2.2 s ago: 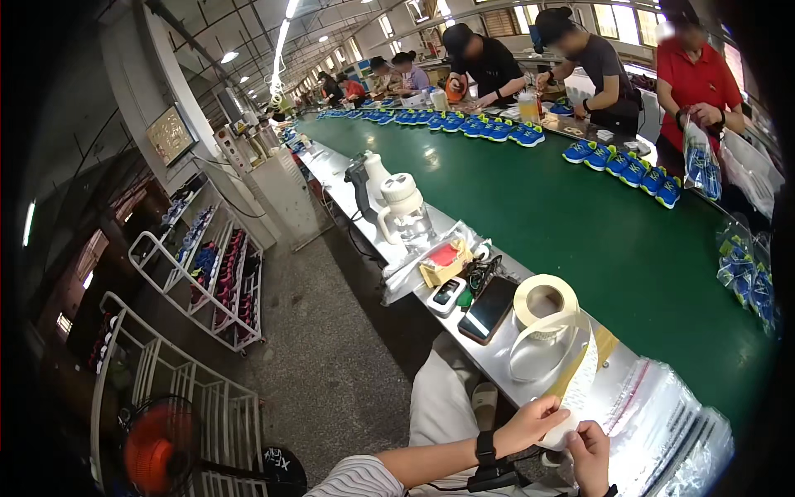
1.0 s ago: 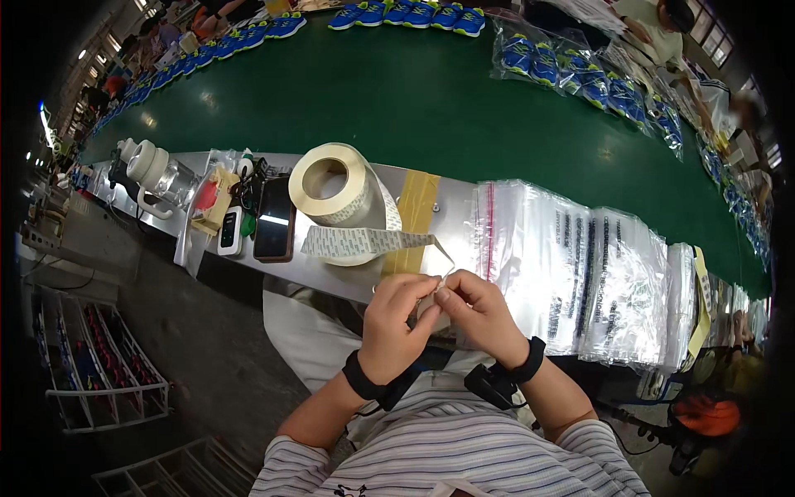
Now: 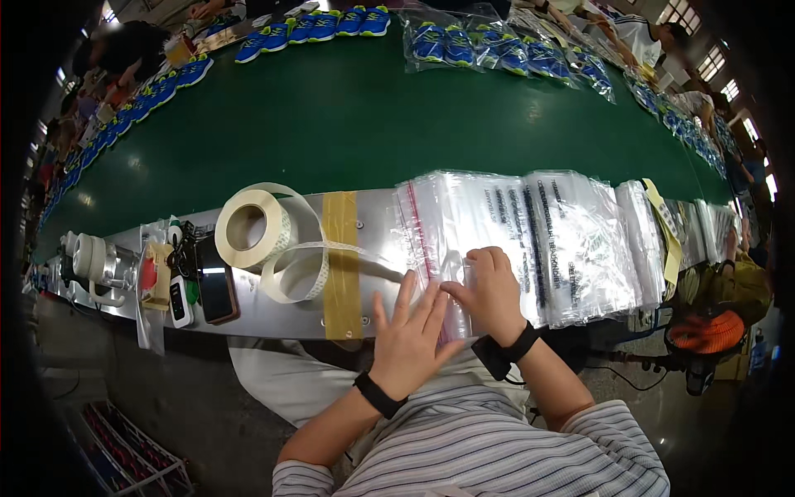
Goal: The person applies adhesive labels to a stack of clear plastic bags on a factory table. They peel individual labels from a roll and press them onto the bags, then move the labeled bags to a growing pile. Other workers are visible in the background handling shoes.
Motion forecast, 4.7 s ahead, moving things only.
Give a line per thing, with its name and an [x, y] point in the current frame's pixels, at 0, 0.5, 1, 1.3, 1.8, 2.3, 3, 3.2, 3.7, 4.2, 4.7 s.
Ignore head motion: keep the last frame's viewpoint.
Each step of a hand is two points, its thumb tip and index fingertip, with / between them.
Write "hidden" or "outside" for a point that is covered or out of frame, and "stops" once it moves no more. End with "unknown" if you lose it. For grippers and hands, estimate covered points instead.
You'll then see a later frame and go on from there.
small white adhesive label: hidden hidden hidden hidden hidden hidden [520, 248] [586, 246] [591, 248] [587, 258] hidden
clear plastic bag: [470, 251] [469, 252] [469, 253] [477, 242] [470, 222] [475, 251] [483, 260] [572, 245] [591, 241] [580, 246] [580, 246]
left hand: [453, 338]/[433, 292] [447, 354]/[430, 303] [457, 345]/[436, 298] [459, 344]/[438, 300] [511, 262]/[502, 256] [480, 250]/[483, 244] [368, 352]/[384, 336] [337, 359]/[334, 343] [524, 307]/[497, 274] [332, 364]/[314, 350] [351, 329]/[361, 322]
right hand: [454, 282]/[472, 258] [455, 272]/[469, 262] [462, 272]/[475, 258] [477, 257]/[484, 260] [487, 253]/[485, 251] [536, 264]/[536, 266] [569, 247]/[563, 248] [624, 269]/[626, 271] [633, 280]/[647, 270] [409, 360]/[393, 306] [388, 355]/[381, 349]

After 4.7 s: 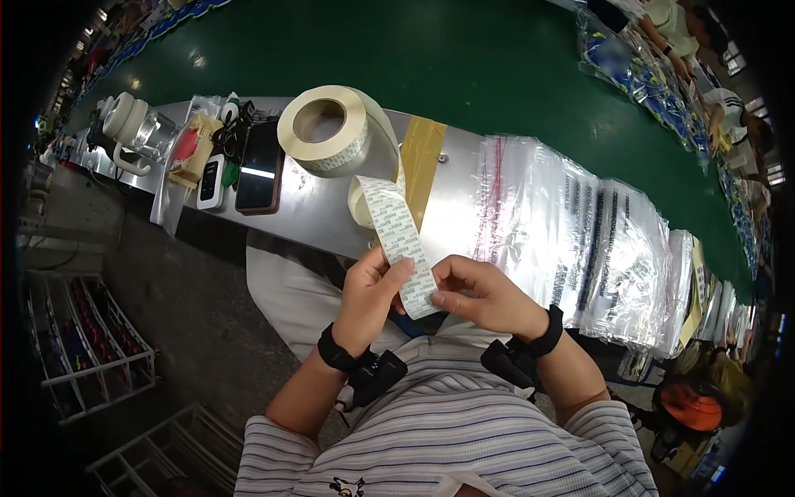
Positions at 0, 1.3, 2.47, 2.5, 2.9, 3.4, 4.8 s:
small white adhesive label: [420, 299] hidden hidden hidden [548, 228] hidden [643, 280]
clear plastic bag: [534, 224] [535, 225] [529, 234] [529, 234] [527, 234] [533, 228] [629, 266]
left hand: [403, 260]/[414, 256] [450, 266]/[456, 246] [499, 288]/[483, 230] [503, 275]/[487, 224] [542, 215]/[554, 226] [492, 202]/[519, 226] [433, 286]/[427, 259]
right hand: [436, 300]/[427, 291] [488, 251]/[496, 249] [575, 247]/[574, 250] [568, 249]/[569, 250] [583, 244]/[575, 249] [512, 295]/[535, 248] [453, 283]/[453, 280]

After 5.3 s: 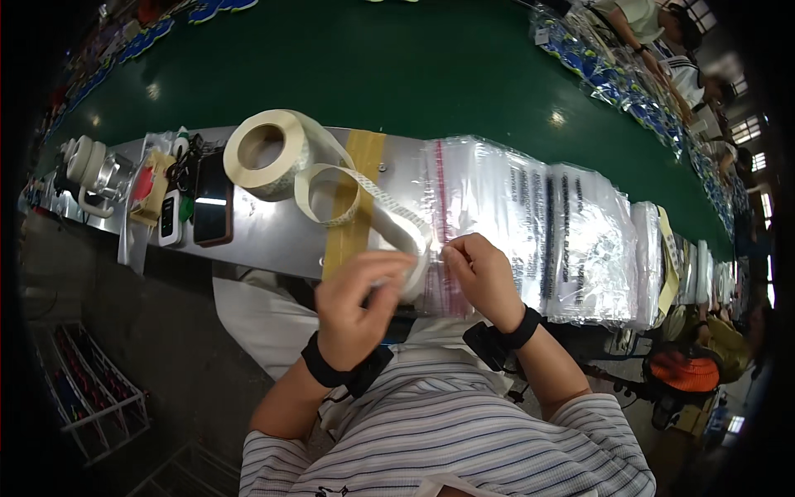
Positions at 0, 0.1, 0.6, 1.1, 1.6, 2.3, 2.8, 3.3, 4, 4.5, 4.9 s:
small white adhesive label: hidden hidden hidden [484, 227] [535, 235] [609, 249] hidden hidden hidden hidden hidden
clear plastic bag: [488, 224] [489, 223] [487, 224] [488, 224] [484, 225] [589, 247] stops
small white adhesive label: hidden hidden hidden hidden hidden hidden [373, 296] [378, 251] [456, 248] [510, 246] [550, 245]
left hand: [401, 284]/[407, 268] [454, 316]/[454, 273] [453, 328]/[437, 266] [482, 212]/[498, 222] [440, 207]/[474, 225] [367, 271]/[330, 219] [351, 251]/[319, 218] [393, 267]/[390, 257] [447, 320]/[433, 275] [482, 218]/[504, 227] [492, 221]/[494, 220]
right hand: [449, 250]/[459, 248] [461, 244]/[481, 242] [504, 230]/[509, 240] [542, 236]/[532, 244] [467, 291]/[478, 245] [559, 281]/[568, 270] [397, 300]/[397, 301] [408, 271]/[400, 265] [467, 235]/[480, 235] [482, 237]/[485, 235] [531, 235]/[529, 233]

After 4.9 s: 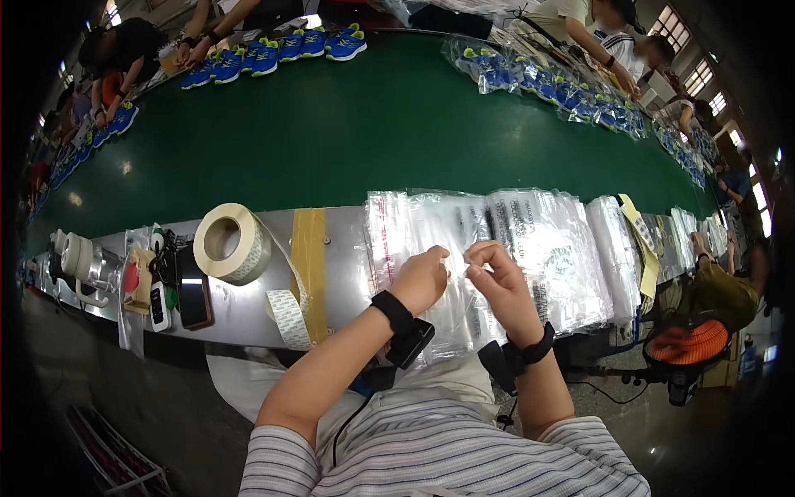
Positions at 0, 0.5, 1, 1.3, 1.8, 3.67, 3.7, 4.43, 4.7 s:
small white adhesive label: [493, 277] [535, 263] [563, 254] hidden hidden hidden hidden hidden hidden
clear plastic bag: [437, 267] [433, 273] [549, 262] [549, 258] [544, 254] [541, 263] stops
small white adhesive label: hidden hidden hidden hidden hidden hidden hidden [460, 341] [462, 284]
left hand: [440, 265]/[445, 262] [286, 346]/[307, 333] [302, 336]/[299, 330] [325, 334]/[303, 303] [454, 305]/[470, 270] [362, 337]/[350, 310] [386, 348]/[374, 314] [438, 346]/[428, 298] [453, 274]/[463, 282]
right hand: [471, 272]/[469, 271] [456, 298]/[458, 285] [604, 287]/[617, 283] [546, 260]/[558, 235] [553, 246]/[552, 244] [385, 298]/[400, 290] [392, 292]/[411, 283] [432, 284]/[434, 279] [449, 276]/[444, 272]

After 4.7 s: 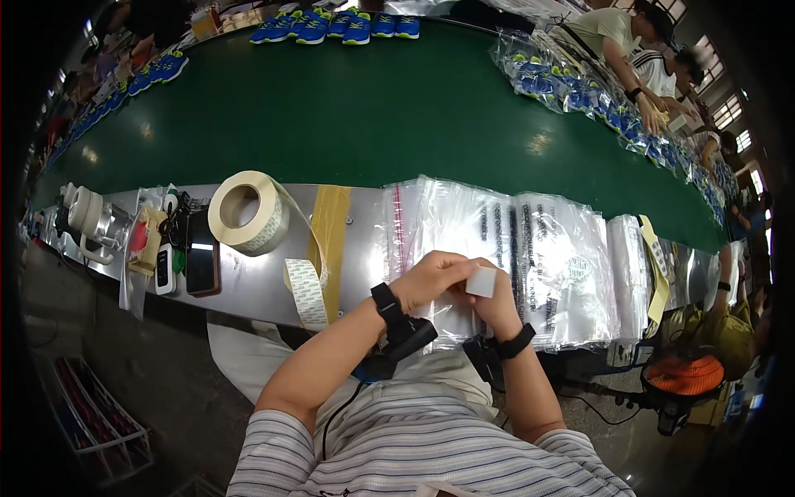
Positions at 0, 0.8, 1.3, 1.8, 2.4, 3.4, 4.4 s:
clear plastic bag: [450, 255] [560, 274] [563, 271] [563, 271] [563, 271] [563, 271] hidden
small white adhesive label: hidden hidden hidden [340, 317] hidden [451, 267] [554, 265]
clear plastic bag: hidden [447, 265] [447, 265] [447, 265] [446, 262] [450, 268] [539, 270]
left hand: [474, 271]/[482, 281] [286, 296]/[290, 279] [332, 299]/[332, 301] [338, 319]/[322, 297] [395, 332]/[389, 299] [443, 250]/[459, 257] [314, 304]/[303, 284]
right hand: [468, 272]/[463, 268] [549, 284]/[544, 282] [524, 308]/[529, 296] [359, 325]/[358, 320] [411, 285]/[431, 275] [500, 264]/[496, 273] [604, 298]/[600, 305]

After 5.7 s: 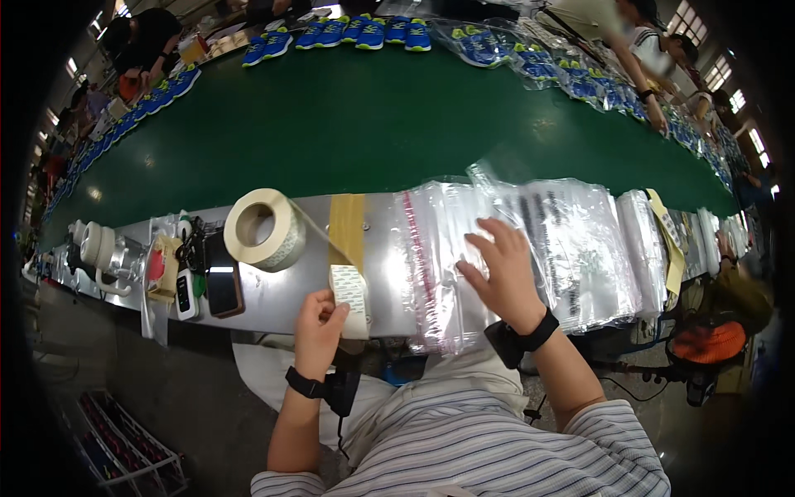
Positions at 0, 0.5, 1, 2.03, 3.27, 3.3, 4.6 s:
clear plastic bag: [547, 248] [569, 228] [579, 255] [579, 255] [579, 255] [579, 255] hidden
small white adhesive label: hidden hidden hidden [369, 312] [500, 275] [488, 254] hidden
clear plastic bag: [450, 263] [450, 263] [450, 263] [450, 263] [469, 249] [467, 248] [575, 255]
left hand: [342, 309]/[333, 297] [326, 313]/[327, 295] [340, 332]/[333, 284] [350, 307]/[359, 301] [470, 275]/[486, 271] [467, 249]/[493, 258] [352, 306]/[349, 297]
right hand: [468, 271]/[475, 242] [605, 219]/[605, 225] [604, 264]/[610, 256] [372, 316]/[371, 312] [469, 263]/[467, 264] [472, 260]/[469, 261] [620, 288]/[639, 271]

